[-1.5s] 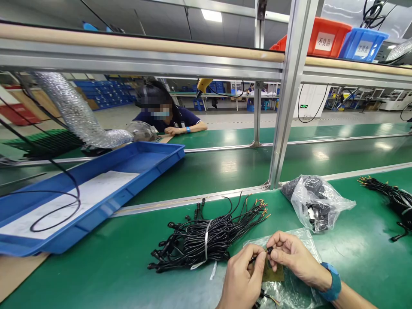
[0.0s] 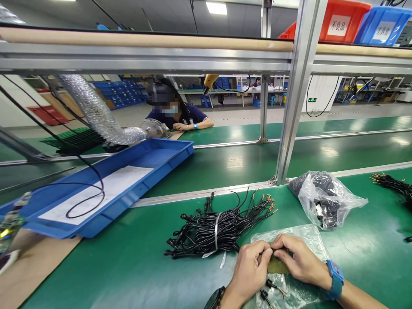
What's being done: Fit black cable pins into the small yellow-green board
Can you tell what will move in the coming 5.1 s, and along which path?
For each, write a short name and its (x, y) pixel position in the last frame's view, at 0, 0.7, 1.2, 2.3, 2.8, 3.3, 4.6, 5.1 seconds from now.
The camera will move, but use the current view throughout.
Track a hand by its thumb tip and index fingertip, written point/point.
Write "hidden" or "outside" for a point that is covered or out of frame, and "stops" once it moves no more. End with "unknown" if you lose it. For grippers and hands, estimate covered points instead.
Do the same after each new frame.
black cable with stripped wire ends: (267, 249) (266, 249) (266, 245) (275, 245) (274, 244) (274, 244) (270, 245) (269, 246)
left hand: (269, 249)/(268, 265) (266, 247)/(265, 258) (266, 245)/(266, 254) (274, 250)/(274, 255) (279, 248)/(278, 245) (273, 246)/(274, 249) (269, 243)/(268, 253) (266, 243)/(264, 254)

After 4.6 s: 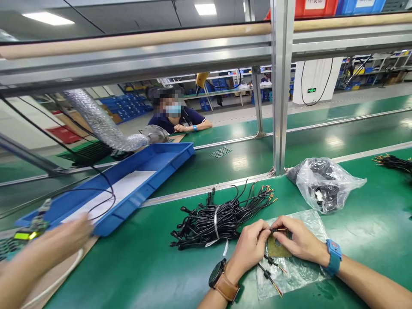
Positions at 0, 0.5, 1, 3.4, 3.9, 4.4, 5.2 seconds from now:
black cable with stripped wire ends: (269, 231) (268, 232) (266, 231) hidden hidden (264, 257) (268, 234)
small black cable clip: (274, 230) (271, 231) hidden hidden hidden (269, 259) (274, 230)

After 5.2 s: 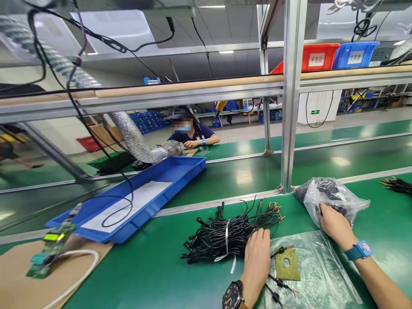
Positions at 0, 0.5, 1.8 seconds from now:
black cable with stripped wire ends: (276, 253) (277, 261) (272, 284)
small black cable clip: (281, 250) (282, 260) (276, 286)
black cable with stripped wire ends: hidden (283, 246) (277, 255)
left hand: (262, 241)/(270, 237) (270, 248)/(273, 257) (269, 257)/(269, 267)
right hand: (322, 215)/(321, 214) (315, 205)/(314, 204) (287, 251)/(286, 256)

